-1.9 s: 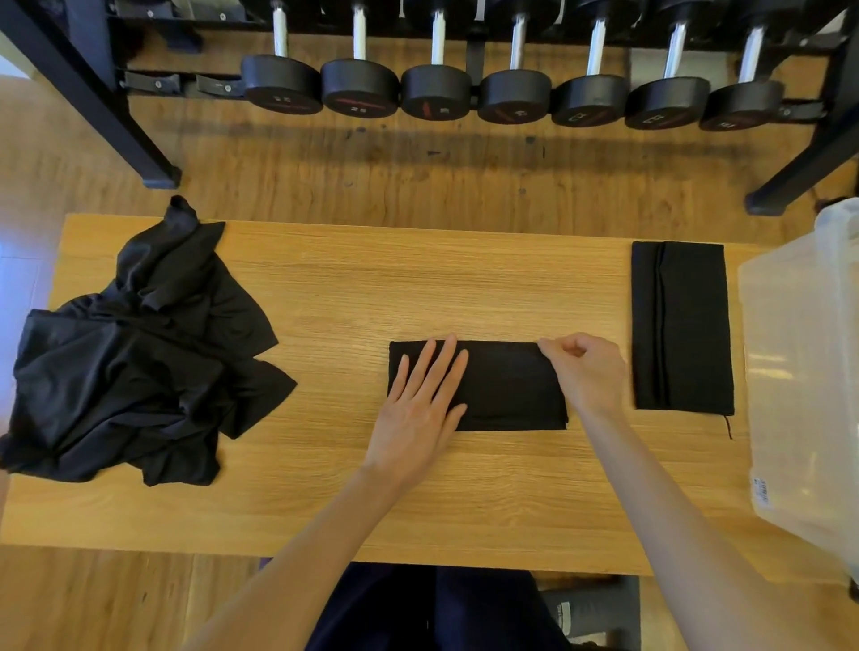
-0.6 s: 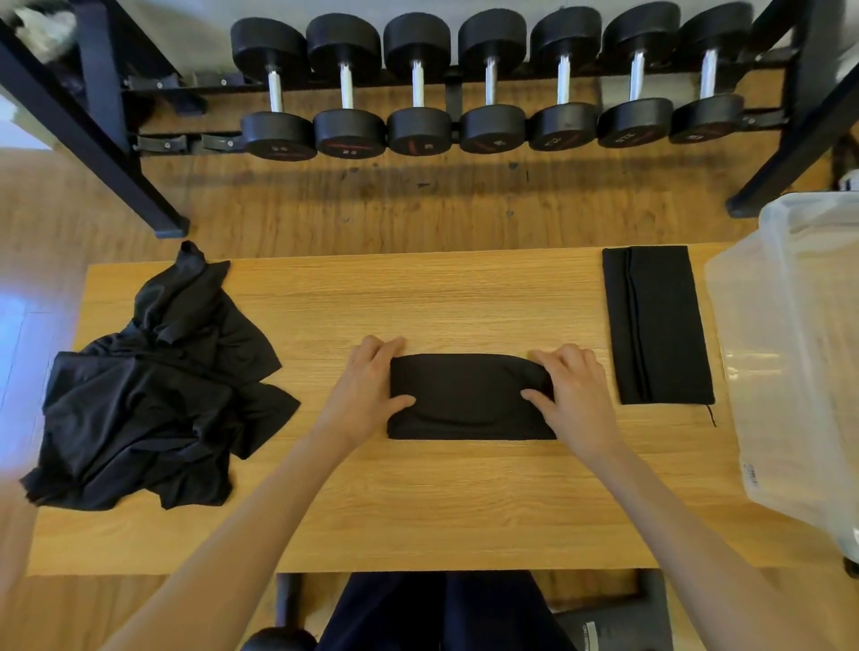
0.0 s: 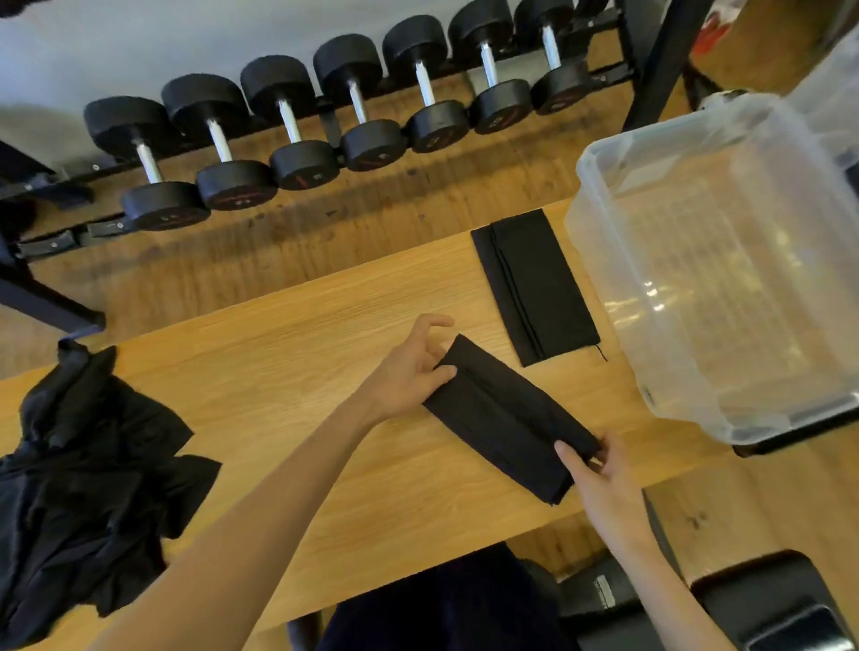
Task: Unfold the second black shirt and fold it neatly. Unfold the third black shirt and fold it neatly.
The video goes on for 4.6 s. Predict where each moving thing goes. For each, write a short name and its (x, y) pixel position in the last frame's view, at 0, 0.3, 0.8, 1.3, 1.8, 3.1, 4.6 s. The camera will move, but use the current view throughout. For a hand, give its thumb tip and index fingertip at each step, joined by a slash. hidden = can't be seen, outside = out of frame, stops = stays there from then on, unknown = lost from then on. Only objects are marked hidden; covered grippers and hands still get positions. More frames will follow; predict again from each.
folded black shirt: (510, 419) (594, 432) (618, 413) (612, 404) (621, 416) (621, 416) hidden
black sleeveless shirt: (60, 537) (60, 537) (60, 537) (60, 537) (60, 537) (60, 537) (55, 510)
left hand: (455, 364)/(456, 325) (559, 358)/(576, 362) (561, 351)/(604, 343) (551, 361)/(586, 346) (472, 365)/(493, 348) (35, 508)/(24, 472) outside
right hand: (556, 445)/(567, 438) (628, 471)/(640, 466) (636, 462)/(654, 480) (591, 457)/(605, 431) (531, 405)/(531, 384) (96, 453)/(99, 442) outside

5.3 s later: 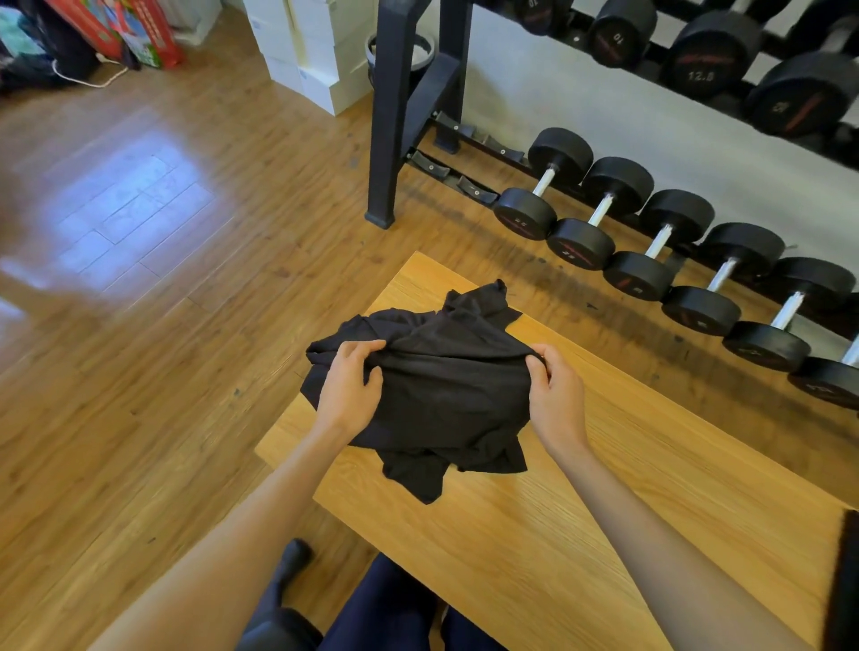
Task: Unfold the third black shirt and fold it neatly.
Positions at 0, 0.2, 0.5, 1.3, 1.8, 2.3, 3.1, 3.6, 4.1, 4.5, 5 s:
black sleeveless shirt: (443, 392) (452, 391) (447, 398) (447, 405) (457, 393) (493, 395) (469, 421) (484, 419) (450, 411) (453, 413) (458, 416)
left hand: (377, 365)/(381, 338) (381, 355)/(386, 326) (400, 334)/(415, 318) (453, 352)/(449, 345) (415, 367)/(406, 351) (428, 375)/(437, 400) (440, 420)/(434, 397) (504, 396)/(508, 390) (406, 382)/(418, 374) (452, 373)/(459, 354) (507, 371)/(506, 362)
right hand: (533, 355)/(520, 350) (562, 358)/(550, 352) (559, 382)/(549, 385) (465, 353)/(462, 351) (549, 347)/(536, 355) (613, 358)/(604, 357) (544, 398)/(536, 403) (536, 395)/(540, 394) (521, 390)/(541, 395) (489, 380)/(500, 379) (486, 378)/(512, 366)

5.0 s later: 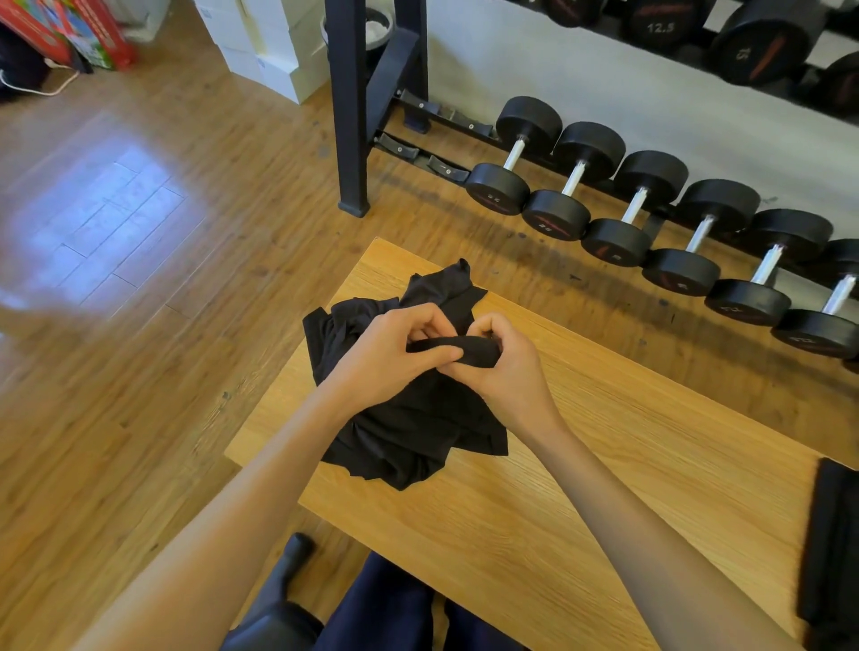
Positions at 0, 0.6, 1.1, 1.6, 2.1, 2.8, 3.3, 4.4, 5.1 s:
black sleeveless shirt: (427, 400) (430, 403) (429, 401) (434, 401) (427, 391) (385, 379) (379, 375) (374, 371) (382, 364)
left hand: (457, 352)/(457, 343) (420, 368)/(424, 361) (435, 358)/(431, 332) (435, 354)/(433, 333) (406, 323)/(407, 321) (299, 278)/(306, 287) (265, 286)/(274, 289) (264, 281)/(273, 275) (273, 259)/(283, 260)
right hand: (437, 361)/(463, 346) (442, 351)/(436, 344) (452, 350)/(443, 340) (453, 349)/(448, 334) (468, 341)/(453, 340) (444, 371)/(444, 347) (451, 377)/(448, 369) (458, 376)/(439, 360) (474, 368)/(485, 373)

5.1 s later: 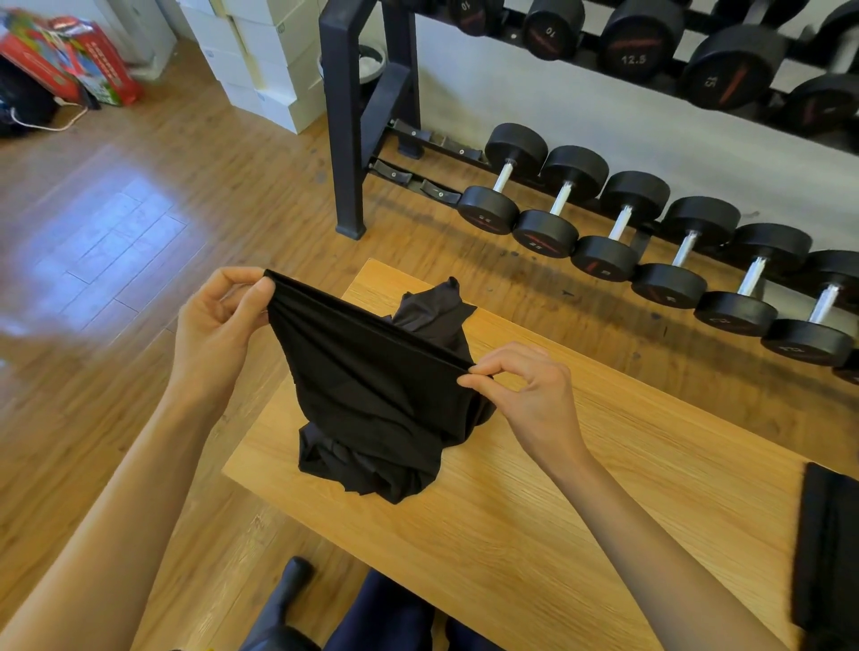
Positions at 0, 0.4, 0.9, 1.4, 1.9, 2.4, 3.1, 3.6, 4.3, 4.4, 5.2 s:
black sleeveless shirt: (372, 376) (389, 372) (389, 372) (396, 377) (399, 378) (395, 380) (400, 379) (439, 413) (439, 419) (436, 412) (406, 387)
left hand: (269, 280)/(278, 280) (291, 253)/(302, 256) (279, 228)/(291, 234) (278, 230)/(285, 229) (276, 235)/(285, 237) (275, 240)/(281, 239) (278, 254)/(287, 257) (420, 332)/(420, 332) (454, 371)/(445, 356) (440, 357)/(432, 343) (336, 325)/(329, 316)
right hand: (459, 379)/(470, 383) (473, 384)/(467, 379) (464, 396)/(450, 405) (471, 402)/(461, 409) (470, 410)/(468, 397) (470, 405)/(471, 401) (492, 380)/(489, 379) (475, 360)/(467, 359) (466, 363)/(451, 352) (459, 386)/(460, 351) (475, 383)/(480, 365)

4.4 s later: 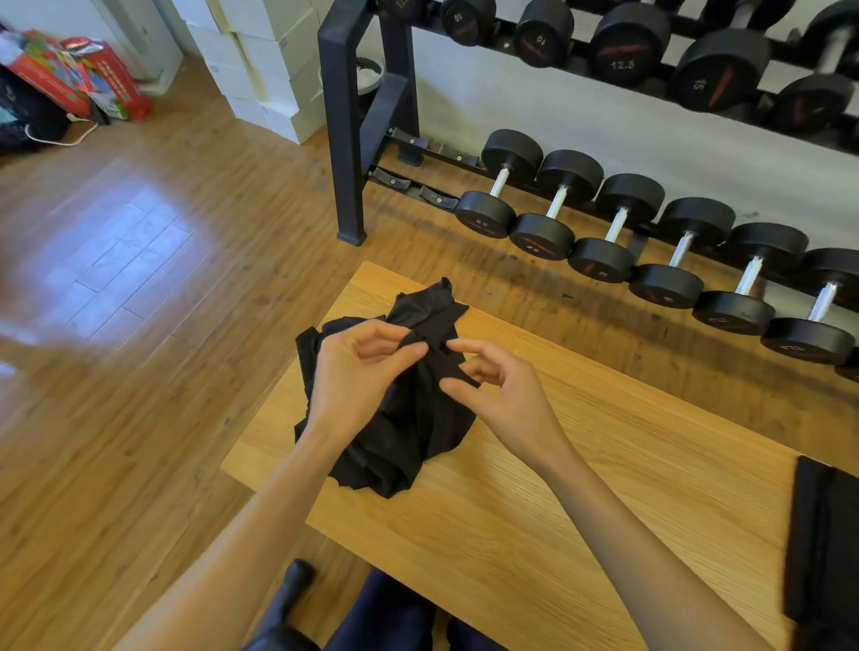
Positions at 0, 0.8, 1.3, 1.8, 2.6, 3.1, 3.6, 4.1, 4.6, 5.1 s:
black sleeveless shirt: (420, 403) (392, 380) (405, 379) (476, 373) (745, 326) (818, 266) outside outside (781, 420) (682, 495)
left hand: (424, 350)/(416, 337) (324, 320)/(318, 312) (351, 330)/(343, 317) (459, 313)/(454, 299) (633, 134)/(640, 123) (734, 70)/(741, 56) (791, 24)/(775, 15) (693, 147)/(687, 139) (577, 305)/(576, 295) (489, 448)/(502, 443)
right hand: (442, 378)/(443, 345) (459, 375)/(464, 358) (466, 381)/(470, 356) (581, 358)/(577, 355) outside outside outside outside outside outside

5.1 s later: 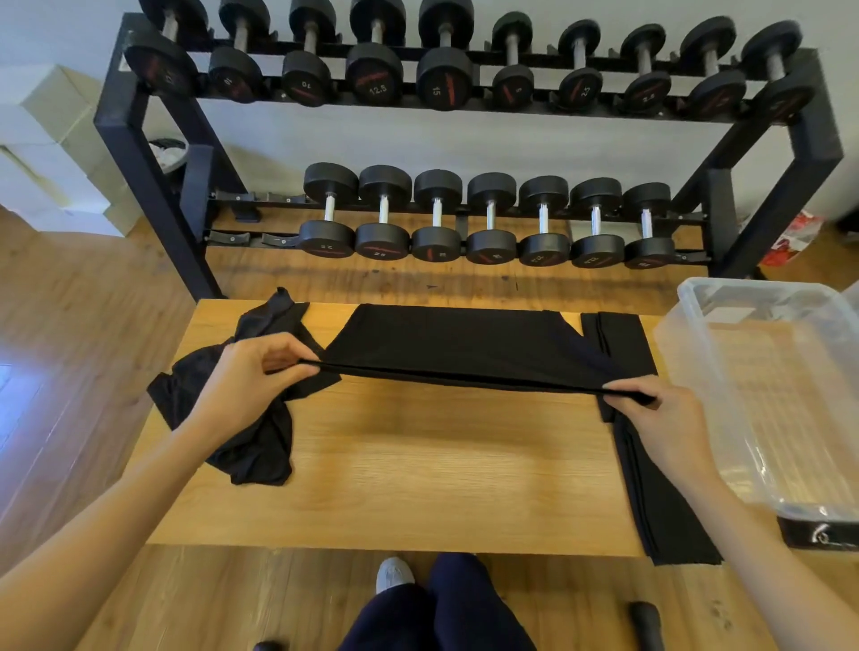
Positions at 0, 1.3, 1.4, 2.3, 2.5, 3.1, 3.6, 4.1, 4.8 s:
black sleeveless shirt: (463, 348) (461, 473) (460, 469) (474, 373) (472, 375) (468, 389) stops
left hand: (314, 374)/(320, 364) (282, 618)/(279, 619) (290, 603)/(280, 597) (366, 318)/(355, 323) (361, 308)/(361, 308) (369, 306)/(366, 306) (370, 356)/(352, 326) (363, 370)/(342, 342) (356, 429)/(330, 399)
right hand: (609, 399)/(601, 386) (635, 647)/(636, 645) (637, 628)/(639, 630) (593, 334)/(588, 349) (579, 330)/(577, 331) (562, 326)/(566, 326) (556, 353)/(588, 334) (567, 375)/(570, 388) (573, 438)/(590, 428)

